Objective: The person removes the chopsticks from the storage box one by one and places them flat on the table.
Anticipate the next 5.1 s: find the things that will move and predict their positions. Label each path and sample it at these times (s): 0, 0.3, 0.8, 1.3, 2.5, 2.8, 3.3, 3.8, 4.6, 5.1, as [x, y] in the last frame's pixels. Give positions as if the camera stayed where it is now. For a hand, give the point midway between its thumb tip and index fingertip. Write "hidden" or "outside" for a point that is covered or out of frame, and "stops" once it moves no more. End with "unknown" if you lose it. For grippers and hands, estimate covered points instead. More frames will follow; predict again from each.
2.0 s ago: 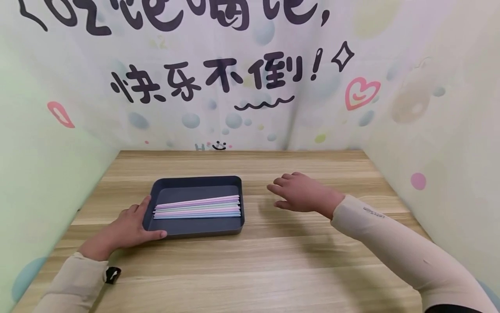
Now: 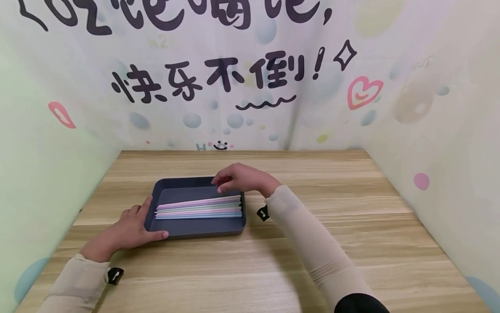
white straw-like chopstick: [199, 200] [199, 200] [199, 200] [199, 200] [200, 199] [201, 198] [201, 197] [201, 193] [201, 186] [201, 185]
right hand: [215, 188] [207, 187] [203, 186] [199, 193] [202, 196] [202, 196] [203, 197] [202, 192] [202, 187] [203, 186]

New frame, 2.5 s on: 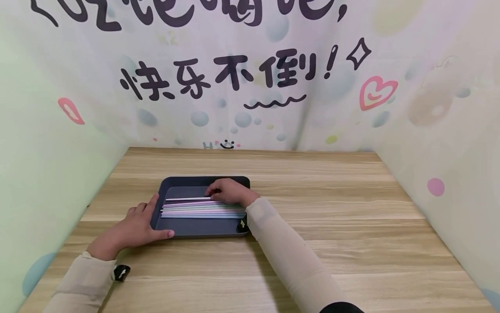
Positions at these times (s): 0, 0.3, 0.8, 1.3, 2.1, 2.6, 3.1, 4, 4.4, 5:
white straw-like chopstick: [206, 198] [207, 197] [208, 197] [208, 192] [207, 186] [207, 185] [209, 181] [241, 184] [261, 190] [276, 195]
right hand: [208, 196] [208, 196] [209, 196] [208, 192] [208, 187] [210, 186] [211, 182] [242, 185] [261, 190] [275, 198]

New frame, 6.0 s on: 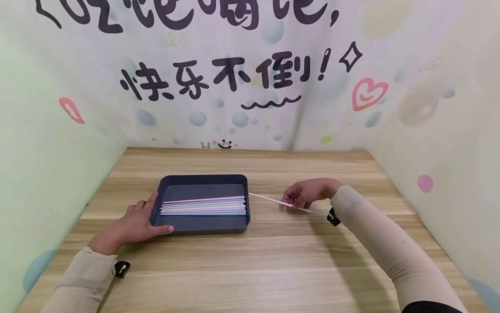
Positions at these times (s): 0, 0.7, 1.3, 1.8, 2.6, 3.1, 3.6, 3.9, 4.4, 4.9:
white straw-like chopstick: [289, 205] [289, 216] [293, 221] [294, 234] [295, 242] [295, 240] [294, 236] [294, 234] [292, 227] [291, 226]
right hand: [290, 208] [291, 219] [298, 222] [296, 222] [294, 237] [295, 237] [291, 231] [293, 233] [292, 225] [293, 221]

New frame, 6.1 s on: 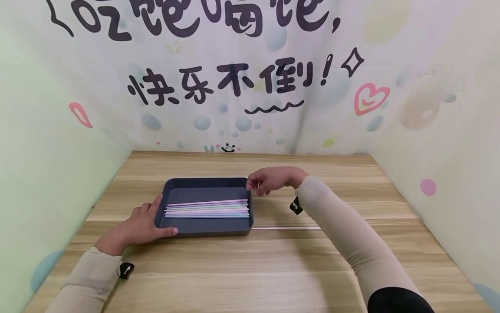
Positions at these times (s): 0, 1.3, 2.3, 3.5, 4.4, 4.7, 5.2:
right hand: [254, 193] [208, 196] [209, 201] [210, 201] [210, 198] stops

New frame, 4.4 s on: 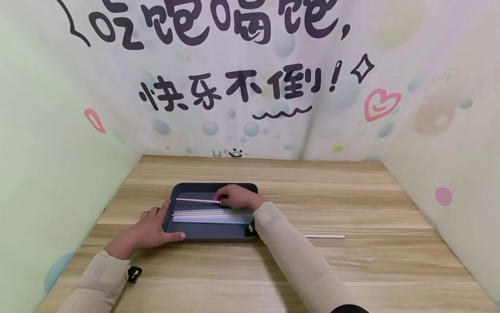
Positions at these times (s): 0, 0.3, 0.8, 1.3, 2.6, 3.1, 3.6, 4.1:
pink straw-like chopstick: [217, 202] [216, 202] [214, 199] [214, 195] [266, 198] [293, 209] [307, 218] [303, 224]
right hand: [217, 202] [216, 202] [215, 199] [217, 196] [267, 200] [293, 210] [307, 220] [304, 225]

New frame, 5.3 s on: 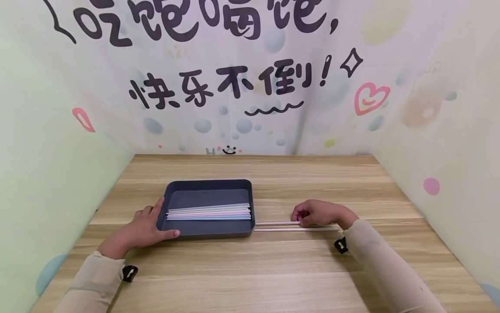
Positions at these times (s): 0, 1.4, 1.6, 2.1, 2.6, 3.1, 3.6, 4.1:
right hand: [297, 223] [298, 221] [296, 214] [266, 204] [242, 199] [222, 194] [208, 193] [204, 198]

